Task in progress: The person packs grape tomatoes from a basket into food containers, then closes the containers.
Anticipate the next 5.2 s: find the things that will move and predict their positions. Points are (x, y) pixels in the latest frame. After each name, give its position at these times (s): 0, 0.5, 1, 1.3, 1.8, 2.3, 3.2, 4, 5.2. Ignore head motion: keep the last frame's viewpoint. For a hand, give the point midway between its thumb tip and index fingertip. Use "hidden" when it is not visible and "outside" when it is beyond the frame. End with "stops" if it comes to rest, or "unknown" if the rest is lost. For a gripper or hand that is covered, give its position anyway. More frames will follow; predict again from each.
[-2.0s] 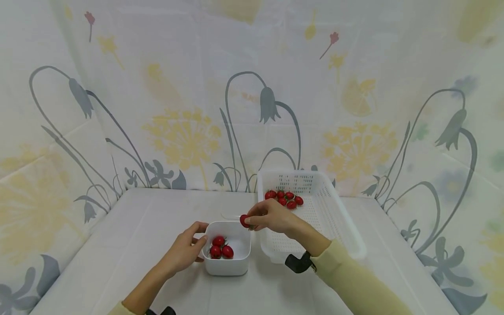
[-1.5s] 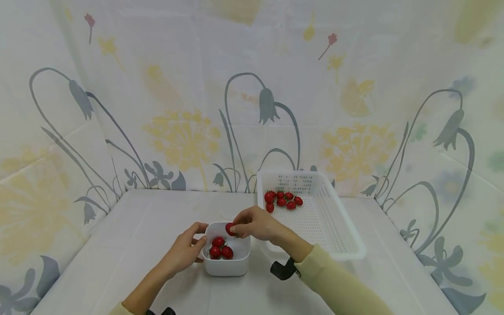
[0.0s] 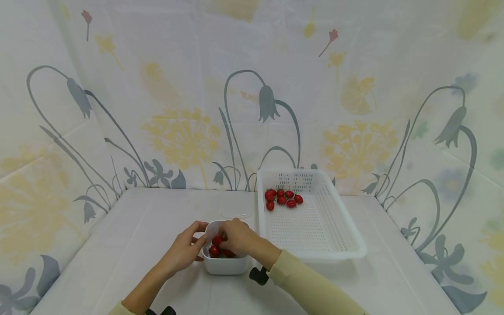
right hand: (222, 242) (233, 233) (242, 230) (248, 226) (262, 215) (274, 202) (277, 194) (271, 195) (272, 202)

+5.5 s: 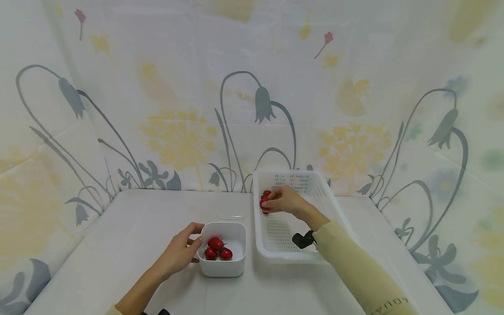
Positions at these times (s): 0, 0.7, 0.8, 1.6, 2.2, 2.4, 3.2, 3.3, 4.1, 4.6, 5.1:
red grape tomato: (265, 202) (261, 210) (259, 212) (235, 227) (215, 238) (212, 240) (220, 239) (220, 240) (239, 252) stops
right hand: (267, 204) (264, 210) (262, 212) (238, 226) (218, 237) (215, 241) (219, 245) (219, 244) (237, 235) (249, 228) (270, 213)

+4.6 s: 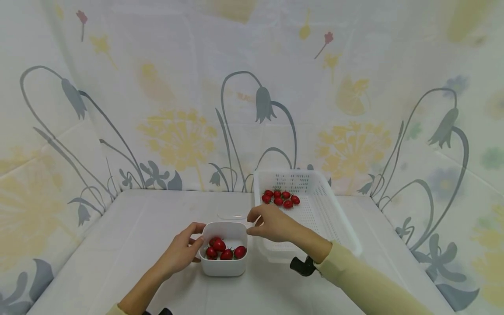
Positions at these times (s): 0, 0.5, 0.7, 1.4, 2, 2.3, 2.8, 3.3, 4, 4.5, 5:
red grape tomato: (267, 208) (267, 208) (267, 208) (267, 208) (267, 208) (266, 209) (267, 212) (267, 215) (268, 218) (264, 219) (261, 221)
right hand: (250, 227) (271, 213) (276, 208) (274, 205) (273, 207) (271, 209) (268, 211) (269, 214) (269, 217) (266, 217) (262, 218)

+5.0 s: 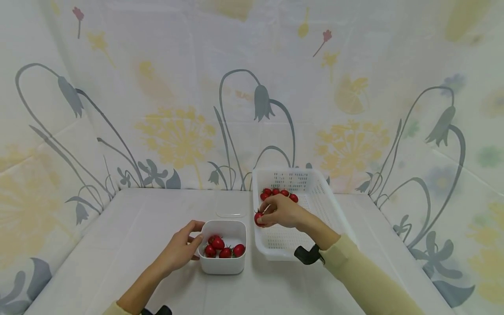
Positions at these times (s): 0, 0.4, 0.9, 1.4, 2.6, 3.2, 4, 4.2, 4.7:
red grape tomato: (259, 219) (254, 218) (240, 222) (225, 230) hidden hidden (230, 241) stops
right hand: (261, 217) (255, 216) (242, 221) (226, 229) (217, 242) (219, 242) (247, 234) (256, 230) (275, 217)

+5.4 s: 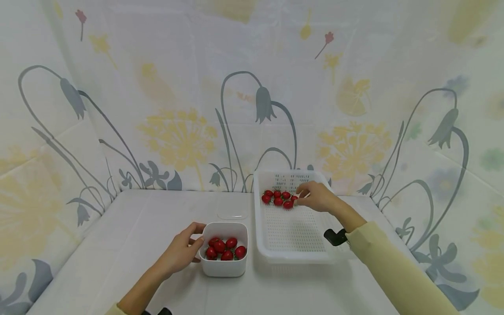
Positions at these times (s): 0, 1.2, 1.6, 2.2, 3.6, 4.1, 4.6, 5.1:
red grape tomato: (295, 199) (295, 199) (295, 200) (297, 205) (295, 204) (291, 204) (288, 205) (285, 206)
right hand: (297, 199) (300, 194) (297, 199) (298, 204) (295, 201) (291, 200) (288, 202) (286, 204)

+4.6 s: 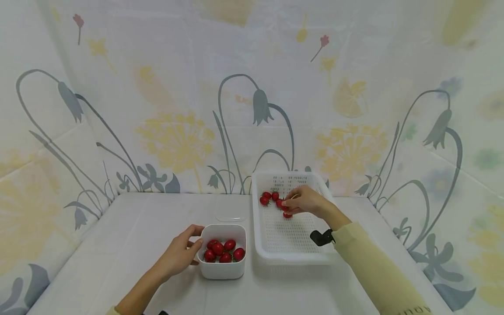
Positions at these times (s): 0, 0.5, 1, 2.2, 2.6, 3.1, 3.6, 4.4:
red grape tomato: (285, 206) (282, 207) (277, 210) (254, 223) (244, 230) (229, 236) (218, 237) (217, 237)
right hand: (286, 203) (284, 205) (279, 209) (257, 222) (246, 228) (232, 233) (220, 236) (219, 237)

